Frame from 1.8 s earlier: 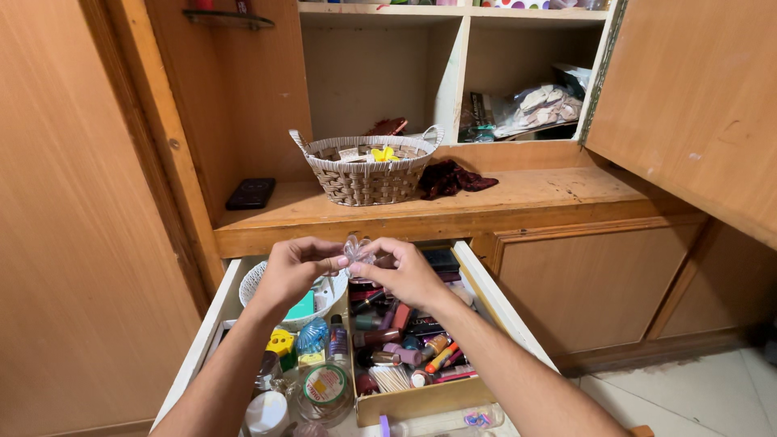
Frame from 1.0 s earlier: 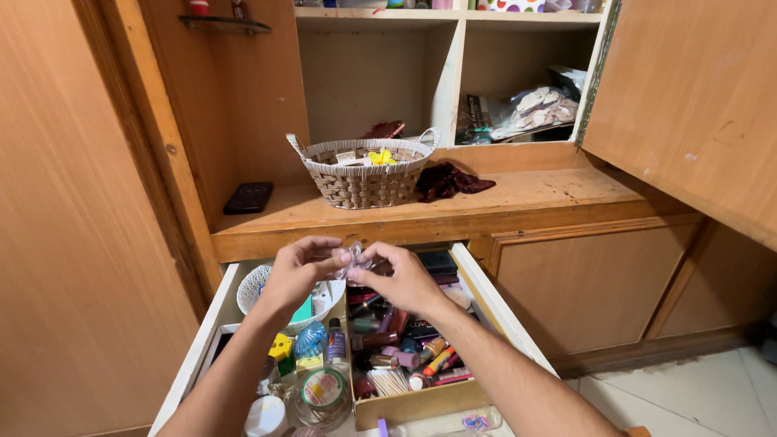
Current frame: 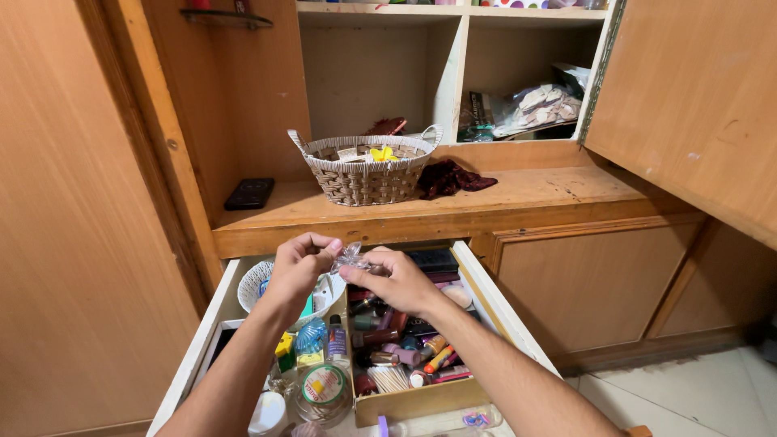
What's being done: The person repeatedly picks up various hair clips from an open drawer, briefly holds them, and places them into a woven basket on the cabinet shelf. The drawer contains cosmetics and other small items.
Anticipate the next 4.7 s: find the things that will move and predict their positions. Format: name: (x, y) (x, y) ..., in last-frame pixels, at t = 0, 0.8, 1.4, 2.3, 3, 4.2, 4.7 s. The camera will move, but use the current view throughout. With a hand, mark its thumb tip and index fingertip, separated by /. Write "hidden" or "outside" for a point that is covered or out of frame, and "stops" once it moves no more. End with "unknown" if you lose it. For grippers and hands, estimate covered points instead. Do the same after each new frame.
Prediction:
clear flower-shaped hair clip: (350, 259) (350, 258) (352, 254) (365, 183) (381, 130) hidden hidden
left hand: (338, 244)/(341, 247) (337, 243)/(342, 248) (336, 242)/(344, 243) (352, 188)/(348, 173) (367, 134)/(367, 127) (358, 149)/(365, 137) (348, 184)/(353, 175)
right hand: (345, 276)/(355, 283) (346, 275)/(352, 279) (352, 269)/(359, 264) (377, 191)/(381, 176) (394, 136)/(398, 134) (399, 142)/(406, 129) (389, 175)/(385, 164)

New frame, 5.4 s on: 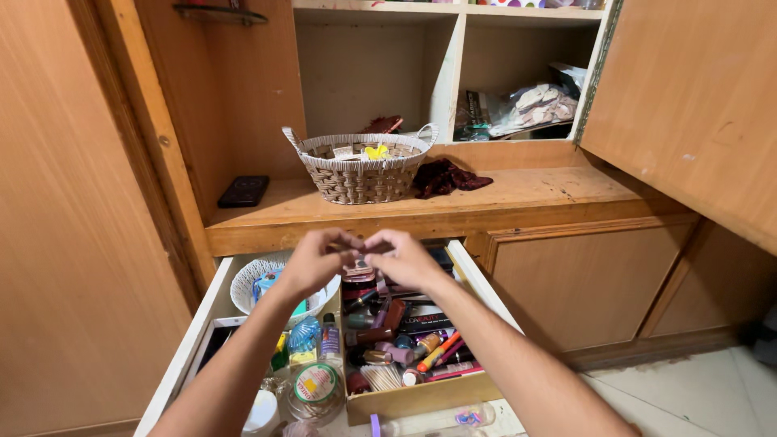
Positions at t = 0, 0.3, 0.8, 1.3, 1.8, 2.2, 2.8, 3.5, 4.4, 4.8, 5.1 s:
translucent pink shell-shaped hair clip: (300, 430) (300, 430) (300, 430) (300, 430) (300, 430) outside (331, 309) (347, 240) (375, 203) (374, 210) (380, 196)
left hand: (355, 255)/(361, 249) (356, 291)/(361, 284) (341, 314)/(353, 318) (311, 388)/(322, 383) (303, 430)/(322, 415) (302, 436)/(321, 423) (329, 303)/(324, 290) (340, 240)/(339, 230) (369, 211)/(368, 189) (369, 208)/(366, 200) (372, 207)/(364, 194)
right hand: (370, 262)/(365, 250) (371, 290)/(368, 280) (367, 319)/(368, 305) (334, 378)/(338, 358) (336, 402)/(340, 387) (338, 400)/(338, 388) (337, 307)/(339, 298) (356, 252)/(353, 229) (388, 210)/(384, 204) (387, 214)/(385, 198) (393, 198)/(392, 190)

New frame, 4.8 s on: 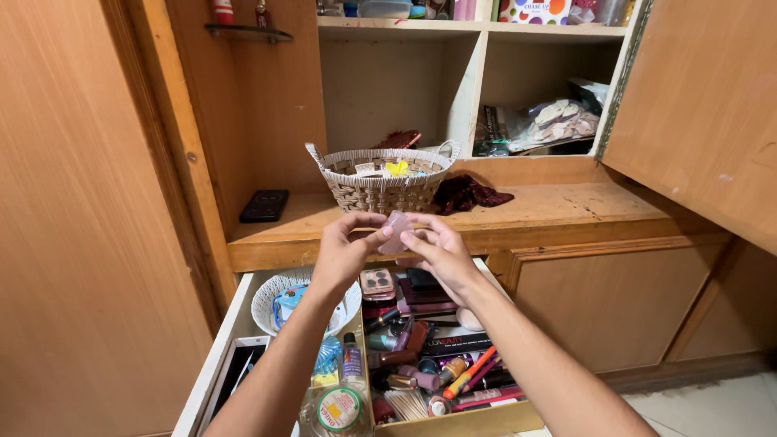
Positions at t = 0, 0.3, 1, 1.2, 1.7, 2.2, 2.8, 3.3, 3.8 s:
translucent pink shell-shaped hair clip: (395, 232) (400, 217) (394, 162) (400, 149) (415, 140) (423, 170) hidden hidden hidden
left hand: (390, 230)/(386, 221) (392, 229)/(383, 215) (381, 165)/(372, 157) (386, 154)/(380, 146) (403, 152)/(387, 134) (386, 163)/(387, 141) (346, 187)/(349, 172) (351, 252)/(351, 246) (326, 327)/(328, 316)
right hand: (407, 236)/(404, 219) (413, 220)/(412, 211) (411, 163)/(410, 153) (417, 149)/(414, 142) (433, 139)/(434, 132) (442, 153)/(444, 141) (418, 169)/(411, 161) (369, 250)/(361, 243) (348, 349)/(337, 334)

